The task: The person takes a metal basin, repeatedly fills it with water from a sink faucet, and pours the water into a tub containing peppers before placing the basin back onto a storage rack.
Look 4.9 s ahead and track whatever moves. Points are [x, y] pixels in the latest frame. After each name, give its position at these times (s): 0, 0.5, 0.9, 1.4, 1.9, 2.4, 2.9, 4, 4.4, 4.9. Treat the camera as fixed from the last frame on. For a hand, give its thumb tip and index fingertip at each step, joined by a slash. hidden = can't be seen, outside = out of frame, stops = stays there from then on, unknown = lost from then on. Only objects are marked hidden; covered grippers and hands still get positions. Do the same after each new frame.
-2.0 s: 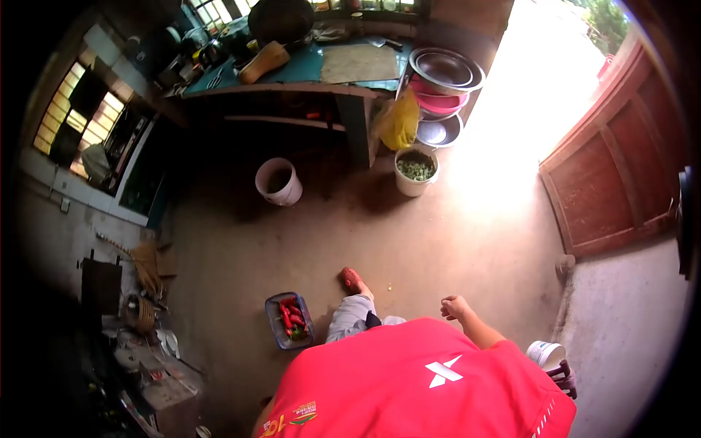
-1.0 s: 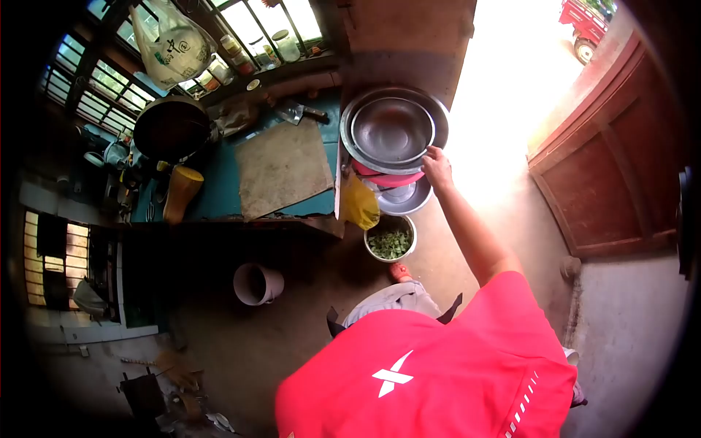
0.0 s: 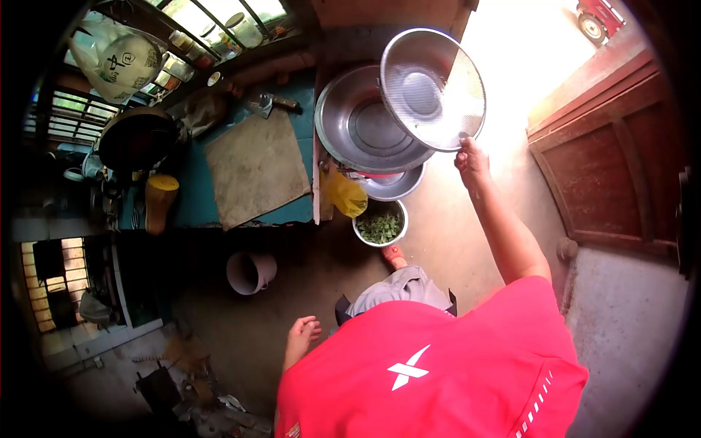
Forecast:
large metal basin: [370, 122] [380, 118] [382, 108] [260, 169] [255, 246] [243, 290] [249, 289] [249, 346] [277, 437] outside
metal mesh strainer: [433, 90] [486, 214] [452, 214] [442, 184] [422, 189] [392, 186] [393, 192] hidden hidden hidden
left hand: [311, 323]/[313, 318] [358, 163]/[363, 169] [357, 158]/[356, 158] [267, 261]/[271, 253] [276, 325]/[277, 321] [283, 365]/[286, 363] [283, 356]/[285, 347] [299, 376]/[298, 373] [313, 436]/[311, 433] outside
right hand: [462, 140]/[464, 143] [480, 259]/[482, 261] [472, 248]/[474, 248] [473, 209]/[476, 208] [444, 200]/[443, 206] [404, 200]/[403, 199] [407, 211]/[408, 210] [404, 253]/[405, 255] [372, 296]/[376, 294] [303, 344]/[308, 346]

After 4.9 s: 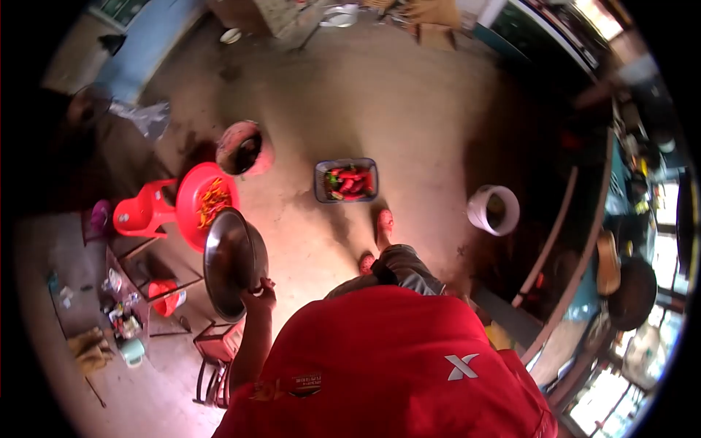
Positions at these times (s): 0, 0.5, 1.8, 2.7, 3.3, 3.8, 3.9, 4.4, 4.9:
large metal basin: [234, 264] [203, 266] [178, 93] [157, 53] [147, 37] [157, 13] [162, 6] outside outside
left hand: [251, 285]/[263, 279] [227, 284]/[230, 278] [180, 104]/[190, 102] [157, 61]/[163, 58] [145, 43]/[150, 40] [149, 23]/[153, 22] [153, 16]/[157, 16] outside outside
right hand: [445, 295]/[442, 301] [421, 168]/[418, 167] [337, 104]/[337, 107] [248, 38]/[250, 39] outside outside outside outside outside

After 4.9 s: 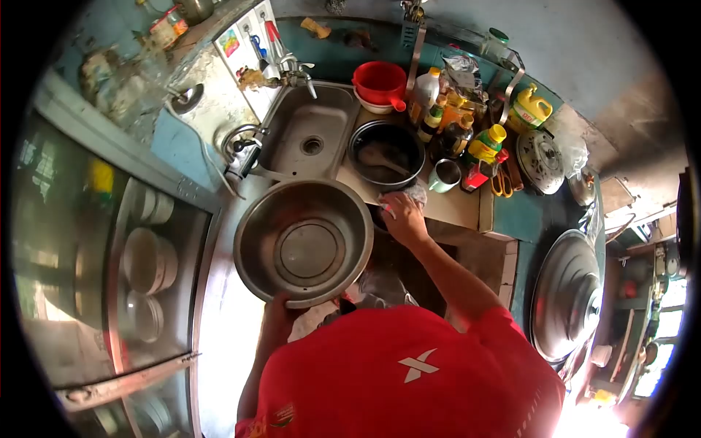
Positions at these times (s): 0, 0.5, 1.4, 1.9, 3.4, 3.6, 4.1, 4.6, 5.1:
large metal basin: [303, 242] [302, 174] [310, 142] [307, 139] [316, 139] stops
gray and pink dishcloth: [406, 200] [397, 208] hidden hidden [416, 179] stops
black rice cooker pot: [386, 154] [386, 154] [386, 154] [386, 154] [386, 154] [386, 154] [409, 149] stops
left hand: [294, 297]/[301, 292] [288, 218]/[300, 216] [300, 180]/[309, 181] [295, 176]/[304, 179] [307, 180]/[308, 183] [296, 181]/[307, 187] [297, 181]/[308, 184] stops
right hand: [385, 213]/[384, 201] [399, 186]/[397, 185] [332, 85]/[328, 81] [307, 63]/[307, 66] [364, 164]/[356, 176] [377, 166]/[365, 171] [388, 168]/[378, 171] [391, 166]/[382, 170] [445, 198]/[450, 199]

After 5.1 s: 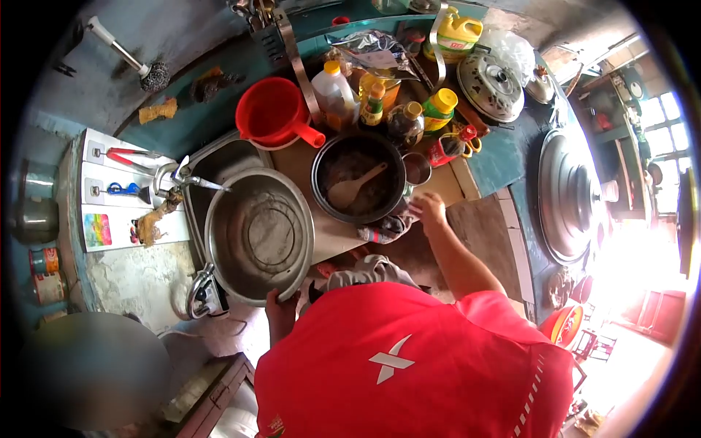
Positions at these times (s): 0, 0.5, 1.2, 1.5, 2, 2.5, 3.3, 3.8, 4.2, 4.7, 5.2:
gray and pink dishcloth: [389, 227] [389, 227] [383, 228] [375, 234] [379, 231] [379, 231] [379, 231] [379, 231] [379, 231] [379, 231] [394, 230]
dark bottle with red cap and label: [449, 148] [440, 130] [434, 129] stops
left hand: [275, 289]/[285, 280] [275, 290]/[284, 281] [270, 286]/[278, 277] [272, 285]/[280, 278] [289, 292]/[291, 287] [281, 292]/[286, 285] [276, 293]/[286, 285] [278, 294]/[284, 285] [279, 293]/[285, 285] [294, 295]/[292, 290] [289, 294]/[287, 290]
right hand: [420, 198]/[422, 190] [427, 146]/[431, 139] [396, 215]/[393, 214] [390, 220]/[387, 221] [362, 244]/[359, 240] [358, 212]/[353, 222] [386, 208]/[386, 216] [368, 255]/[371, 253] [332, 249]/[333, 250] [377, 249]/[373, 244] [385, 228]/[402, 201]

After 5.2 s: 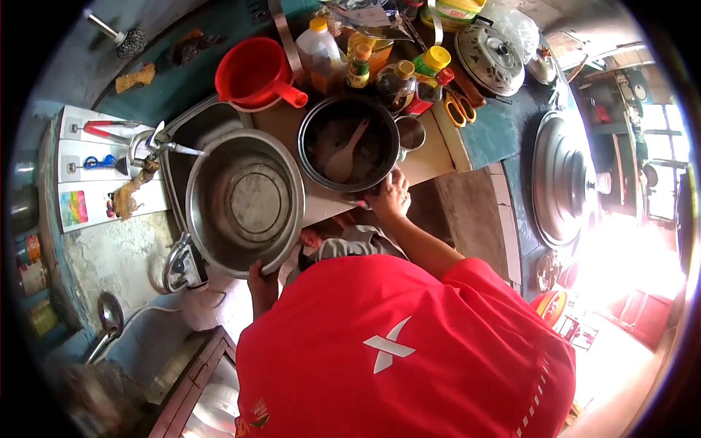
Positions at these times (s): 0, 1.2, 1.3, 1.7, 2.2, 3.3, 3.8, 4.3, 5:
gray and pink dishcloth: [378, 197] [488, 136] [502, 118] [495, 116] stops
pale green mug: [409, 134] [409, 134] [409, 134] [409, 134] [487, 142] stops
green bottle with yellow cap: [432, 62] [432, 62] [432, 62] [432, 62] [432, 62] [432, 62] [432, 62] [428, 63] [422, 43]
right hand: [370, 196]/[388, 168] [496, 146]/[506, 143] [501, 136]/[508, 140] [412, 140]/[413, 151] [495, 154]/[489, 160] [407, 126]/[406, 129] [402, 118]/[406, 120] [433, 64]/[435, 43] [424, 15]/[437, 7]

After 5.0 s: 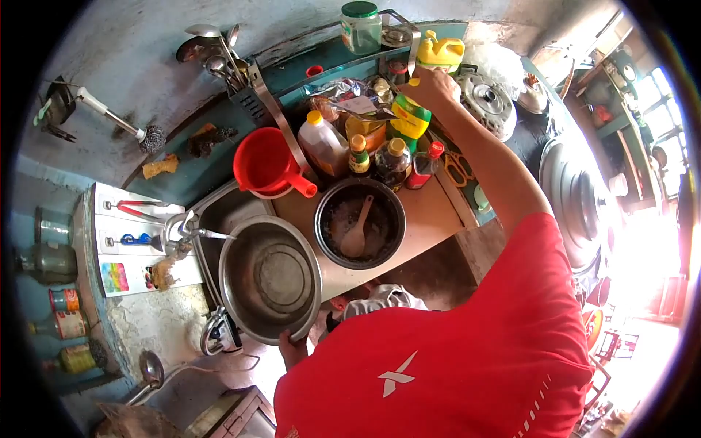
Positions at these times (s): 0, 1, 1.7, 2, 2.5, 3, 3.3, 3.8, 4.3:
black rice cooker pot: [359, 223] [359, 223] [360, 222] [370, 219] [399, 219] [377, 237] [370, 245] stops
dark bottle with red cap and label: [424, 165] [424, 166] [421, 143] stops
right hand: [405, 90]/[416, 77] [421, 193]/[425, 186] [395, 217]/[401, 213] [403, 205]/[404, 197] [427, 198]/[427, 188] [408, 196]/[402, 189] [340, 246]/[336, 241] [326, 258]/[326, 255] [298, 230]/[296, 243]

